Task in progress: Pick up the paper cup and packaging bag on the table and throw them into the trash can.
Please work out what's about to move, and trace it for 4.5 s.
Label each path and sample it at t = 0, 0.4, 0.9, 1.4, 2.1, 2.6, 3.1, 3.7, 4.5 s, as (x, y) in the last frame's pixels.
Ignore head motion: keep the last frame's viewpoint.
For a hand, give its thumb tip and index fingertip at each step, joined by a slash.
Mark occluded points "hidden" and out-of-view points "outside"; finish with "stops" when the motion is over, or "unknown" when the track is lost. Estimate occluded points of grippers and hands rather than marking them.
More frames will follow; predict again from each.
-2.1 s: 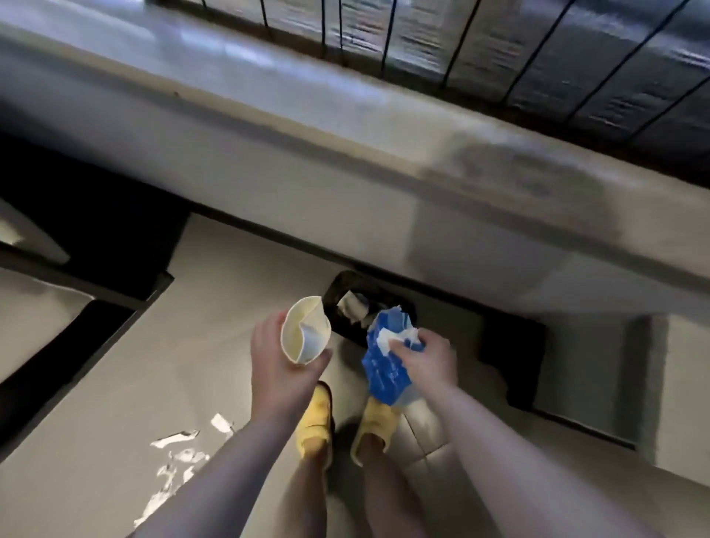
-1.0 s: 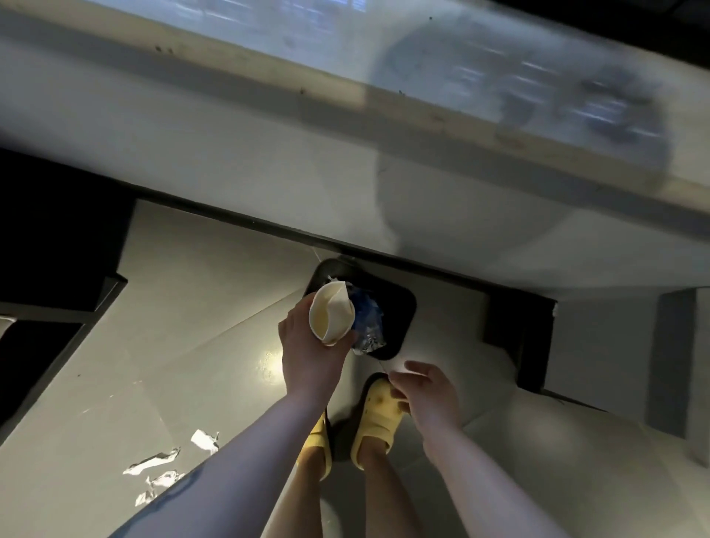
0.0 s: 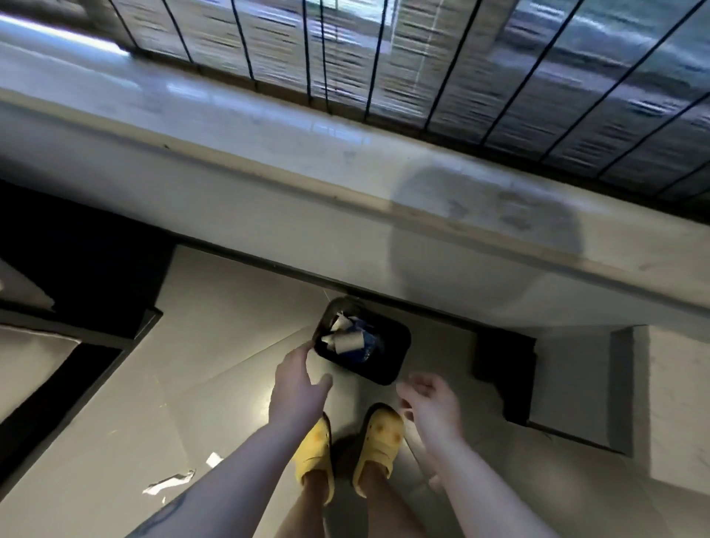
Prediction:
left hand: (328, 373)/(311, 339) (207, 415)/(187, 369) outside unknown
right hand: (399, 387)/(409, 375) (343, 370)/(337, 344) outside unknown

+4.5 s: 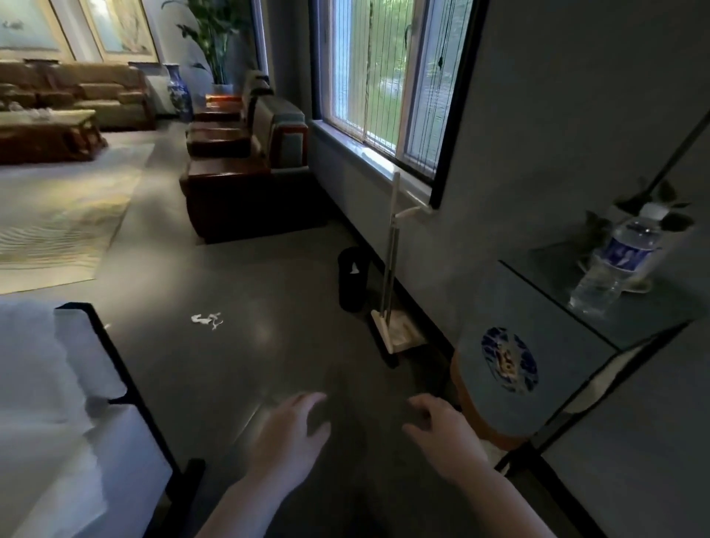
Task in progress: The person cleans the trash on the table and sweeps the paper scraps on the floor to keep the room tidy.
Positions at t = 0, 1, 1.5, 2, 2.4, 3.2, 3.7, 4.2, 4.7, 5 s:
long-handled broom: (388, 272) (388, 272) (388, 272) (388, 272) (399, 280) (387, 288) (383, 289) (378, 291) (381, 301) (376, 302)
beige long-handled dustpan: (402, 329) (402, 329) (402, 329) (402, 329) (387, 207) (383, 224) stops
left hand: (329, 420)/(328, 391) (343, 230)/(344, 223) (364, 199)/(369, 194) (384, 199)/(392, 196) (403, 202)/(412, 205) (392, 227)/(396, 225) (392, 221)/(394, 228) (399, 228)/(402, 228) (395, 214)/(401, 229) (387, 219)/(393, 229)
right hand: (402, 421)/(404, 393) (378, 227)/(380, 227) (386, 206)/(392, 205) (388, 195)/(395, 197) (388, 194)/(392, 191) (385, 200)/(389, 200) (381, 199)/(381, 201) (380, 200)/(379, 201) (386, 207)/(392, 213) (376, 216)/(383, 210)

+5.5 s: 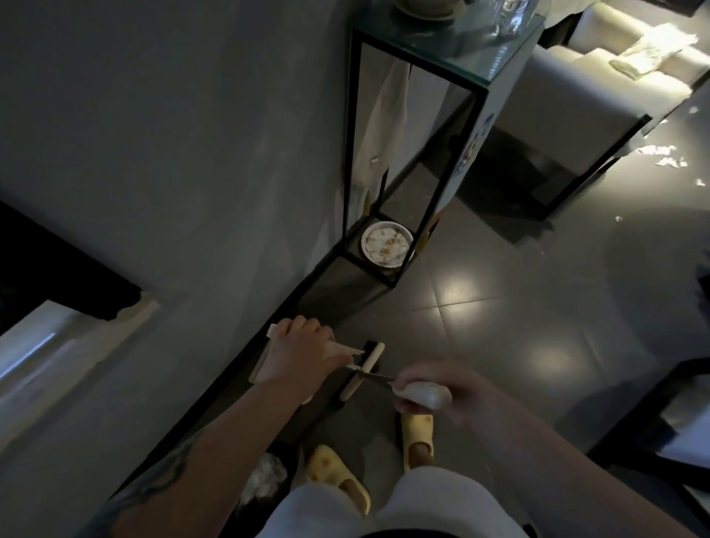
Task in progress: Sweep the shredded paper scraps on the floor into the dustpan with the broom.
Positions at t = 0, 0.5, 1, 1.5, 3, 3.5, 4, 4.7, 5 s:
long-handled broom: (390, 383) (410, 436) (466, 453) (540, 517) outside outside outside outside outside
beige long-handled dustpan: (283, 366) (291, 358) (355, 415) (399, 435) outside outside outside outside outside
left hand: (352, 350)/(334, 331) (376, 392)/(344, 387) (443, 410)/(407, 424) (538, 505)/(514, 488) outside outside outside outside outside
right hand: (387, 396)/(393, 384) (425, 478)/(426, 472) outside/(518, 519) outside outside outside outside outside outside

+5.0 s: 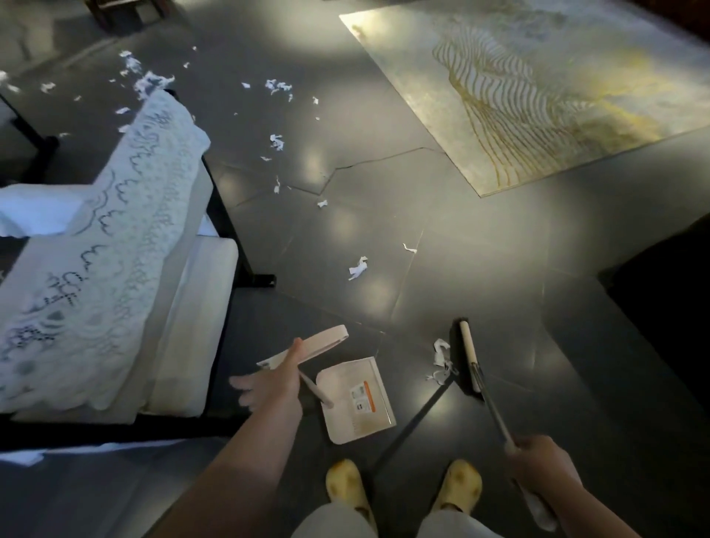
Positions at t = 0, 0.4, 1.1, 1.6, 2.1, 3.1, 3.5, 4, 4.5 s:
long-handled broom: (497, 418) (491, 416) (501, 413) (501, 413) (477, 429) hidden hidden (400, 202) (440, 172)
beige long-handled dustpan: (352, 399) (350, 399) (375, 379) (390, 383) (390, 386) hidden hidden (319, 178) (327, 146)
tangled white paper shreds: (440, 361) (440, 361) (440, 358) (418, 362) (381, 384) hidden hidden (323, 270) (334, 248)
twisted white paper scrap: (357, 268) (357, 268) (357, 268) (357, 268) (357, 268) (357, 268) (357, 268) (353, 197) (351, 106)
left hand: (299, 341)/(239, 373) (342, 344)/(340, 324) (367, 342)/(365, 323) (391, 334)/(390, 320) (385, 330)/(383, 315) unknown
right hand: (507, 451)/(505, 458) (510, 475)/(511, 461) (515, 460)/(517, 439) (524, 486)/(520, 440) (533, 518)/(507, 462) unknown

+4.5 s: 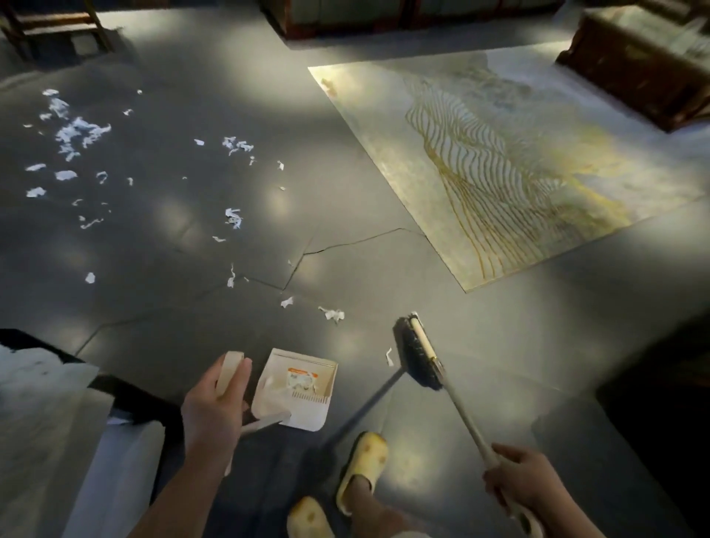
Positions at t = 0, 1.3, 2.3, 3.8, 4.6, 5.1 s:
long-handled broom: (466, 419) (450, 312) (303, 242) (246, 142) (255, 120) (249, 152)
beige long-handled dustpan: (294, 390) (353, 270) (197, 223) (175, 167) (176, 152) (138, 133)
tangled white paper shreds: (301, 383) (357, 265) (202, 219) (175, 163) (178, 148) (141, 128)
twisted white paper scrap: (332, 315) hidden hidden (223, 214) (207, 221) (207, 221)
thin white paper sliver: (389, 357) (389, 357) (271, 226) hidden hidden hidden
left hand: (246, 363)/(247, 365) (283, 242)/(287, 260) (147, 204)/(155, 220) (102, 160)/(116, 187) (114, 144)/(130, 163) (82, 116)/(92, 134)
right hand: (494, 490)/(483, 459) (460, 352)/(456, 346) (312, 263)/(309, 257) (274, 140)/(267, 147) (284, 124)/(275, 125) (257, 164)/(255, 163)

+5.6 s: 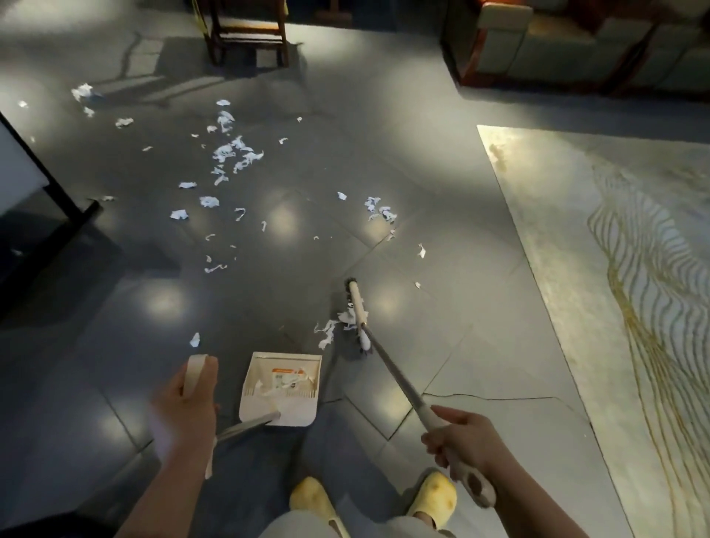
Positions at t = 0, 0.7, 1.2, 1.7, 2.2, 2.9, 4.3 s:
long-handled broom: (406, 386) (369, 324) (375, 234) (239, 252) (166, 280) (243, 253) (481, 179)
beige long-handled dustpan: (281, 389) (232, 378) (256, 294) (173, 310) (69, 341) (145, 290) (378, 188)
tangled white paper shreds: (286, 380) (236, 369) (254, 284) (173, 300) (72, 332) (148, 284) (383, 184)
twisted white paper scrap: (327, 333) (345, 318) (387, 280) stops
clump of white paper shreds: (352, 316) (347, 287) (399, 272) stops
small white paper scrap: (195, 339) (195, 339) (195, 339) (195, 339) (125, 290) (219, 244) (402, 155)
left hand: (208, 359)/(217, 380) (172, 359)/(183, 377) (129, 326)/(151, 348) (57, 327)/(84, 346) outside/(8, 354) (107, 278)/(111, 283) (327, 162)/(330, 179)
right hand: (430, 447)/(424, 418) (397, 348)/(396, 346) (407, 249)/(399, 245) (268, 260)/(254, 256) (197, 286)/(195, 286) (266, 258)/(266, 257) (498, 203)/(498, 197)

